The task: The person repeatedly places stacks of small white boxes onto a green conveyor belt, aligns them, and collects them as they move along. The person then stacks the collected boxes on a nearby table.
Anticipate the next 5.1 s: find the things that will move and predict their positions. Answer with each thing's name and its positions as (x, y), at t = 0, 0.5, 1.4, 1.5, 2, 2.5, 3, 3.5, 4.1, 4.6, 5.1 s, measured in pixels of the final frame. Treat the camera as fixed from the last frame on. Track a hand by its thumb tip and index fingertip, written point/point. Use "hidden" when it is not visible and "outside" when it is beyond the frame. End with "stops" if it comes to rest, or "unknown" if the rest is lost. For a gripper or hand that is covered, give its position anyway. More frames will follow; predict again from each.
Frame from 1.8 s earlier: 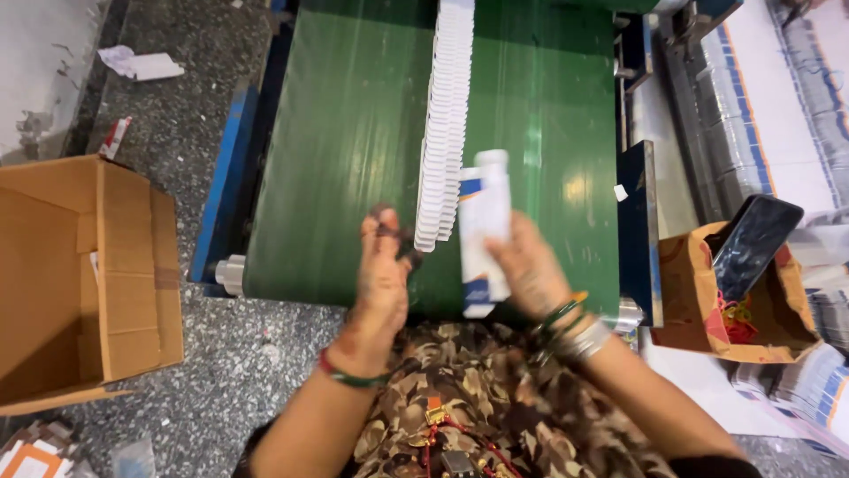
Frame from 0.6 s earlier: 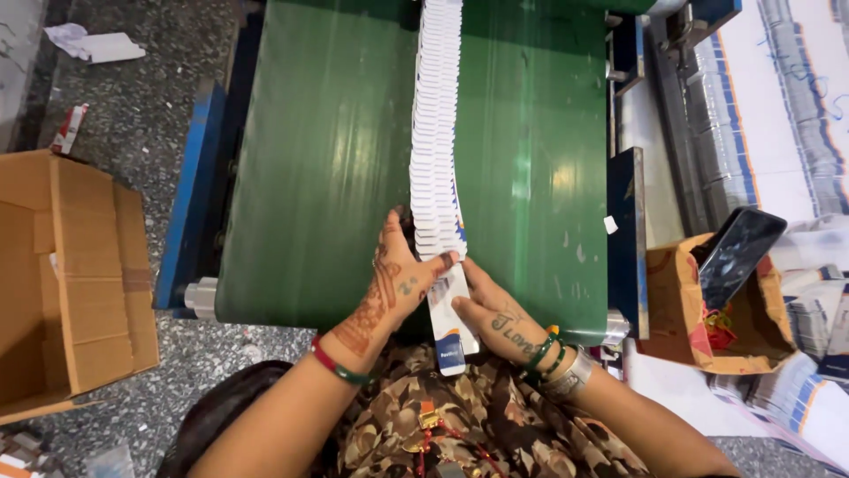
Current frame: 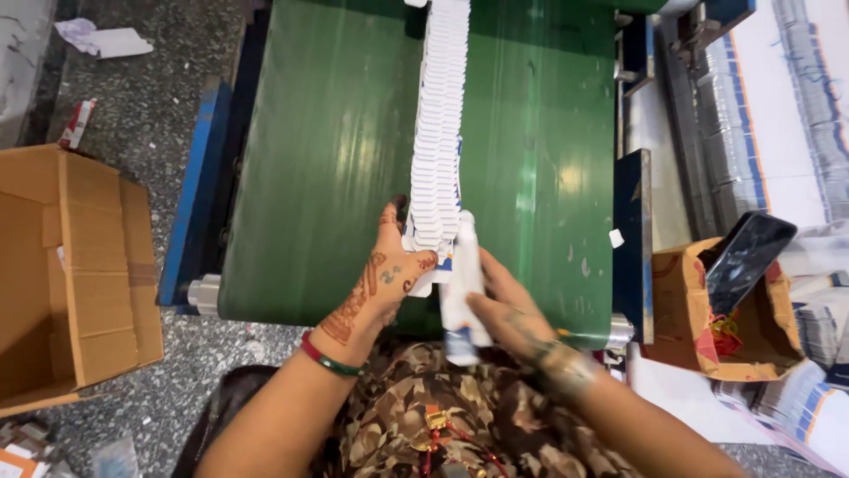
stack of flat white boxes: (438, 153) (440, 145) (481, 217) (477, 244) (529, 291) (490, 210) (483, 209) (481, 210) (485, 238) (590, 336) (586, 315)
flat white and blue box: (463, 288) (471, 239) (487, 151) (479, 188) hidden hidden hidden hidden hidden hidden hidden
left hand: (432, 255)/(403, 198) (424, 149)/(433, 135) (475, 205)/(455, 174) (473, 229)/(463, 197) (537, 326)/(492, 196) (484, 247)/(495, 153) (465, 237)/(472, 191) (468, 251)/(465, 181) (431, 283)/(450, 290) (552, 389)/(596, 333) (562, 424)/(585, 314)
right hand: (470, 298)/(472, 243) (465, 149)/(423, 150) (479, 205)/(469, 194) (476, 248)/(477, 215) (489, 298)/(535, 215) (589, 207)/(612, 163) (675, 252)/(671, 241) (711, 330)/(721, 337) (727, 285)/(728, 280) (599, 334)/(583, 313) (623, 249)/(625, 253)

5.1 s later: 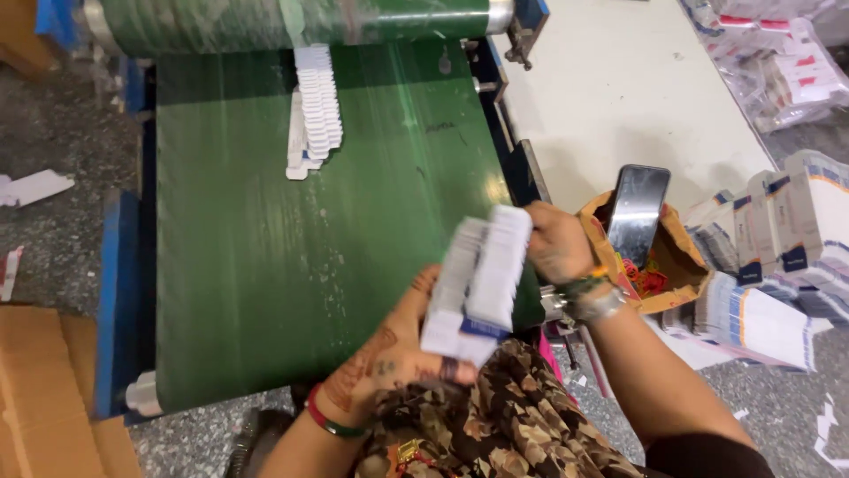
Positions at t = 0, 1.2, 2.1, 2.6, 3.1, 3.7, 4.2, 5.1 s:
stack of flat white boxes: (478, 285) (390, 250) (789, 246) outside outside outside outside hidden
red rubber band: hidden hidden hidden hidden hidden hidden (578, 249) (516, 260)
left hand: (468, 379)/(476, 284) (410, 295)/(389, 212) (307, 225)/(260, 201) (300, 244)/(259, 221) (299, 255)/(257, 229) (301, 264)/(264, 234) (417, 283)/(401, 236) (509, 272)/(516, 257)
right hand: (511, 226)/(515, 228) (477, 278)/(479, 212) (748, 303)/(796, 254) outside (687, 254)/(687, 248) (653, 265)/(653, 268) (592, 251)/(585, 254) (568, 279)/(554, 280)

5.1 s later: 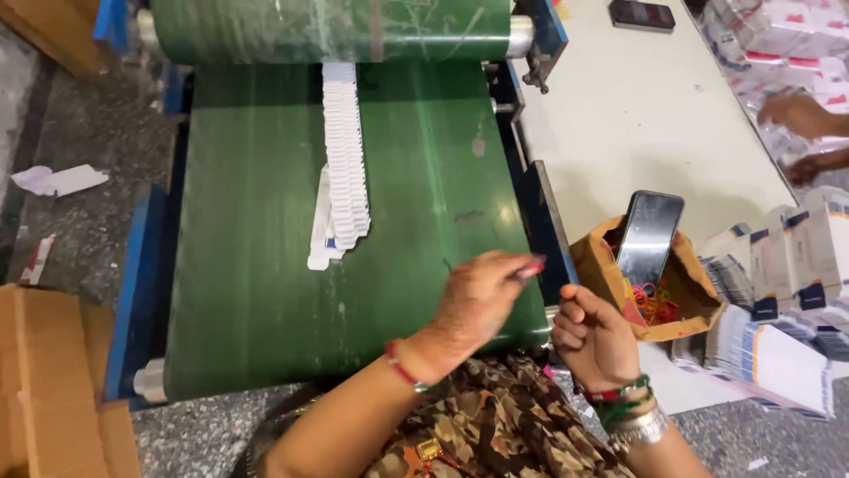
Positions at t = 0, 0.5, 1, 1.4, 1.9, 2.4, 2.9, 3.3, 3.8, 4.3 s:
stack of flat white boxes: (342, 166) (342, 166) (353, 162) (360, 153) (355, 140) (356, 149) (361, 148) (363, 134) (360, 130) (385, 152)
left hand: (528, 278)/(535, 264) (311, 222)/(304, 203) (349, 192)/(350, 194) (363, 160)/(340, 141) (358, 161)/(333, 139) (355, 167)/(333, 145) (337, 137)/(343, 131) (353, 127)/(343, 112) (350, 126)/(338, 112) (360, 86)/(372, 91)
right hand: (584, 292)/(570, 291) (476, 237)/(471, 224) (364, 183)/(353, 186) (374, 159)/(373, 150) (367, 162)/(375, 148) (371, 171)/(374, 158) (377, 138)/(370, 142) (380, 125)/(381, 121) (377, 125)/(377, 123) (381, 76)/(361, 97)

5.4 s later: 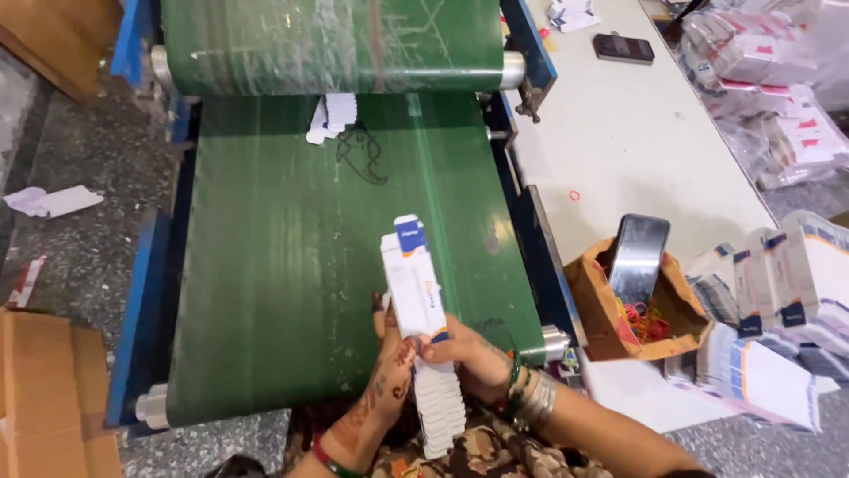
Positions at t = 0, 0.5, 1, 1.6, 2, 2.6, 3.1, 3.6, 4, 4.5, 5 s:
stack of flat white boxes: (422, 332) (455, 231) (391, 248) (405, 262) (427, 285) (382, 231) (385, 232) (389, 269) (385, 280) (558, 157) (706, 183)
red rubber band: hidden hidden hidden hidden (489, 275) (417, 284) (407, 268) hidden hidden hidden hidden
left hand: (421, 326)/(402, 281) (448, 282)/(417, 202) (419, 282)/(394, 206) (413, 280)/(425, 262) (437, 327)/(408, 269) (381, 223)/(394, 217) (395, 221)/(384, 208) (415, 307)/(361, 224) (377, 303)/(327, 254) (346, 286)/(310, 249) (336, 296)/(317, 277)
right hand: (424, 350)/(405, 308) (447, 298)/(437, 270) (427, 241)/(442, 195) (510, 221)/(457, 237) (529, 219)/(500, 215) (437, 373)/(421, 312) (457, 368)/(430, 326) (472, 274)/(490, 203) (411, 318)/(396, 237) (549, 217)/(609, 153) (692, 198)/(744, 196)

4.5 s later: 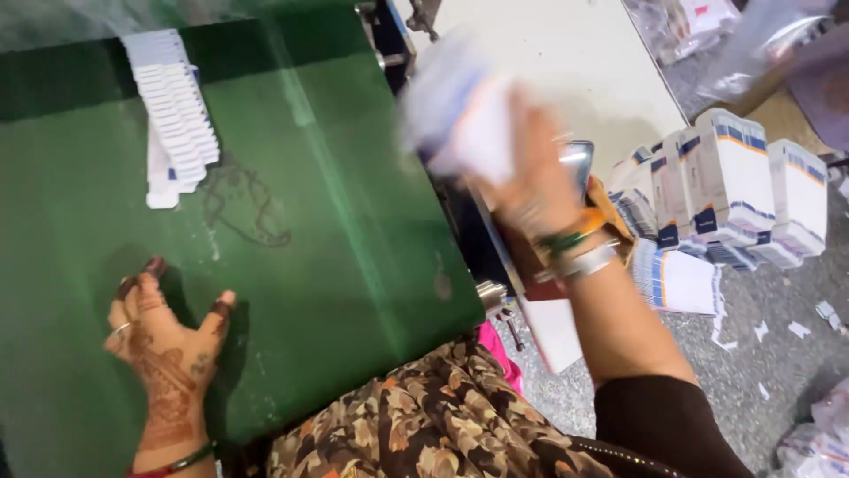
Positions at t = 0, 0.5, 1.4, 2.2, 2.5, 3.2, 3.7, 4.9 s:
stack of flat white boxes: (462, 117) (620, 107) (603, 147) stops
stack of flat white boxes: (172, 117) (172, 117) (172, 117) (172, 117) (172, 117) (172, 117) (172, 117) (189, 139)
red rubber band: (491, 130) (491, 130) hidden (455, 74) (301, 300) (277, 360) hidden hidden
left hand: (226, 304)/(156, 271) (216, 319)/(181, 302) (226, 322)/(181, 296) (231, 328)/(189, 298) (273, 324)/(234, 288) (230, 362)/(212, 352) (161, 247)/(159, 224) (204, 163)/(171, 135)
right hand: (461, 181)/(523, 93) (605, 120)/(651, 111) (475, 137)/(478, 130) (454, 70)/(456, 72) (309, 297)/(308, 301) (340, 409)/(351, 407) (281, 190)/(282, 179) (224, 167)/(227, 144)

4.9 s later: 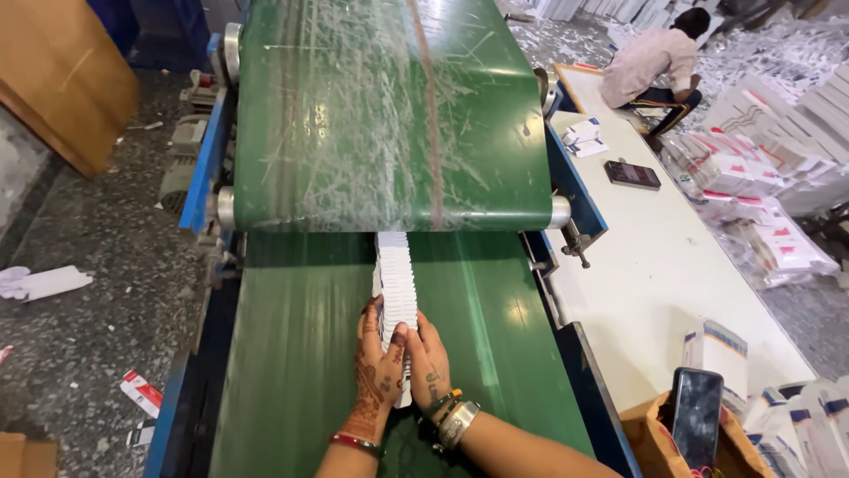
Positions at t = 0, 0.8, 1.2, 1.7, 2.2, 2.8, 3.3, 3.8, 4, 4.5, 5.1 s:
stack of flat white boxes: (395, 305) (397, 305) (397, 312) (393, 326) (398, 321) (402, 302) (403, 304) (404, 328) (404, 301) (401, 301) (441, 426)
left hand: (401, 324)/(380, 298) (398, 329)/(378, 306) (394, 333)/(375, 309) (387, 345)/(367, 322) (391, 342)/(372, 322) (399, 306)/(377, 288) (397, 309)/(377, 291) (381, 289)/(397, 286) (380, 244)/(388, 246) (383, 243)/(377, 238) (419, 398)/(411, 370)
right hand: (411, 329)/(409, 309) (408, 334)/(412, 313) (404, 339)/(407, 318) (406, 355)/(399, 334) (410, 355)/(405, 328) (410, 308)/(409, 288) (408, 312)/(414, 293) (419, 284)/(386, 297) (411, 240)/(383, 252) (405, 240)/(388, 250) (442, 446)/(442, 397)

